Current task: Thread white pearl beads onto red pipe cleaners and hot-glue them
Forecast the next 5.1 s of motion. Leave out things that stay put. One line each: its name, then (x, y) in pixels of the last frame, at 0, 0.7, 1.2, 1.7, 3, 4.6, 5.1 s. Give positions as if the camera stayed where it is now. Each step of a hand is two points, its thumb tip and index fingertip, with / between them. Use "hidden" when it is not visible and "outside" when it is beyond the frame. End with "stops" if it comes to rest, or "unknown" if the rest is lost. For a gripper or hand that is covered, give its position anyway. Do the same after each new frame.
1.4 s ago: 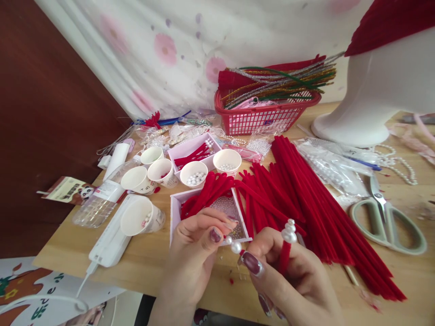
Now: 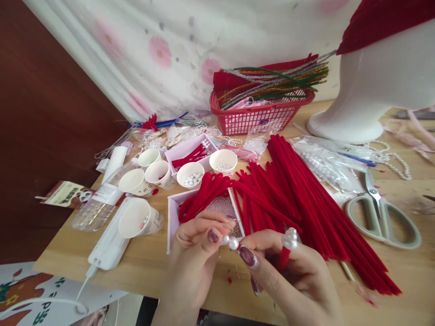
red pipe cleaner with pearl beads: (243, 252) (244, 249) (242, 259) (252, 267) (283, 256) hidden hidden
red pipe cleaner with pearl beads: (284, 257) (282, 255) (280, 266) (285, 276) (293, 261) hidden hidden
left hand: (222, 226)/(224, 234) (215, 218)/(225, 217) (224, 226)/(231, 241) (219, 229)/(231, 243) (218, 257)/(219, 302) (203, 215)/(216, 212) (188, 173)/(195, 171)
right hand: (241, 250)/(234, 264) (239, 246)/(237, 256) (239, 254)/(233, 263) (244, 265)/(240, 269) (266, 245)/(252, 244) unknown

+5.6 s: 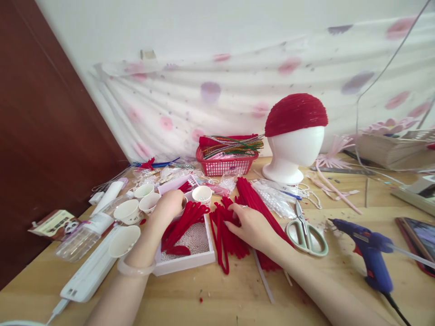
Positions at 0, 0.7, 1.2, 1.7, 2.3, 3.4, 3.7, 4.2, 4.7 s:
red pipe cleaner with pearl beads: hidden (234, 204) (246, 206) (243, 211) (229, 213) (232, 211) (227, 213) stops
left hand: (189, 208)/(187, 202) (190, 200)/(188, 196) (216, 191)/(215, 190) (225, 201)/(224, 201) (219, 198)/(224, 197) (214, 192)/(217, 192) (214, 193)/(218, 191) (219, 197)/(223, 196) (219, 197)/(223, 196)
right hand: (227, 221)/(228, 213) (231, 200)/(229, 198) (237, 195)/(232, 201) (239, 198)/(232, 207) (228, 208)/(228, 220) (228, 204)/(221, 210) (222, 215)/(220, 223) (222, 212)/(219, 222) (222, 212)/(218, 219)

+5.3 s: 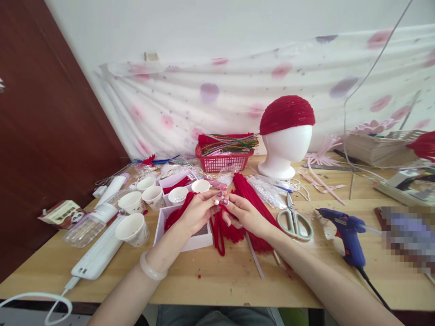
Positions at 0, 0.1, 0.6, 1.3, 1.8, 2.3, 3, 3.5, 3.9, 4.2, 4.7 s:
red pipe cleaner with pearl beads: (222, 201) (223, 198) (229, 197) (230, 196) (229, 195) (229, 199) (229, 198) (227, 200) stops
left hand: (223, 194)/(227, 192) (219, 189)/(222, 189) (215, 190)/(214, 186) (214, 187)/(213, 183) (219, 186)/(215, 184) (222, 185)/(218, 187) (222, 185)/(219, 188) (223, 190)/(220, 190) (215, 185)/(212, 189) (219, 191)/(209, 188) (219, 189)/(211, 186)
right hand: (220, 202)/(215, 207) (221, 200)/(216, 205) (224, 196)/(218, 197) (223, 197)/(217, 197) (225, 194)/(222, 200) (225, 196)/(231, 206) (225, 195)/(231, 205) (223, 198)/(226, 208) (223, 197)/(223, 208) stops

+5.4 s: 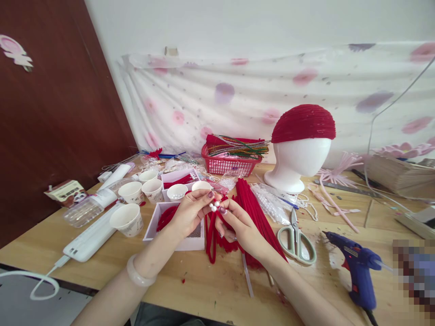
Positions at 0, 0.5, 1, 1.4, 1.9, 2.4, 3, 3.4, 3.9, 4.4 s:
left hand: (214, 191)/(213, 196) (213, 191)/(214, 196) (214, 192)/(215, 194) (215, 194)/(219, 194) (216, 193)/(220, 191) (215, 190)/(219, 192) (221, 196)/(223, 197) (221, 195)/(225, 194) (227, 201)/(228, 193) (223, 199)/(224, 195)

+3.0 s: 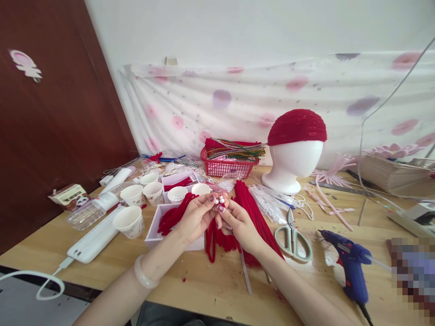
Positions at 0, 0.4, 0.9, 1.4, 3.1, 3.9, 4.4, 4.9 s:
red pipe cleaner with pearl beads: (221, 206) (222, 205) (225, 205) (223, 205) (207, 234) (208, 256) (210, 260) (211, 260)
red pipe cleaner with pearl beads: hidden hidden hidden hidden (191, 263) (156, 261) stops
blue hot glue gun: (350, 254) (350, 254) (350, 254) (350, 254) (350, 254) (301, 294) (280, 291) (277, 289)
left hand: (219, 197)/(222, 197) (220, 196)/(223, 195) (225, 201)/(226, 194) (222, 199)/(222, 196) (217, 230)/(227, 231) (194, 257)/(212, 253) (192, 261)/(212, 255) (195, 261)/(213, 256)
right hand: (218, 205)/(213, 211) (219, 205)/(215, 210) (220, 204)/(215, 206) (219, 204)/(214, 208) (333, 257)/(346, 270) (303, 297)/(275, 301) (283, 310)/(260, 305) (283, 303)/(264, 295)

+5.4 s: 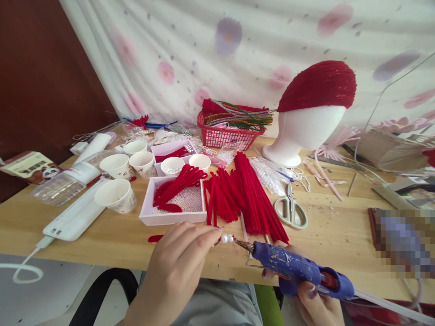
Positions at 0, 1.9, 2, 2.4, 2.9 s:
red pipe cleaner with pearl beads: (218, 240) (215, 240) (215, 240) (195, 238) (219, 264)
blue hot glue gun: (294, 267) (302, 272) (313, 270) (352, 223) (368, 229)
left hand: (201, 239)/(222, 234) (202, 238)/(220, 233) (202, 238)/(219, 233) (201, 238)/(209, 235) (226, 224)/(224, 223)
right hand: (302, 278)/(269, 271) (319, 276)/(284, 262) (330, 267)/(295, 262) (335, 210)/(333, 218) (263, 264)/(266, 253)

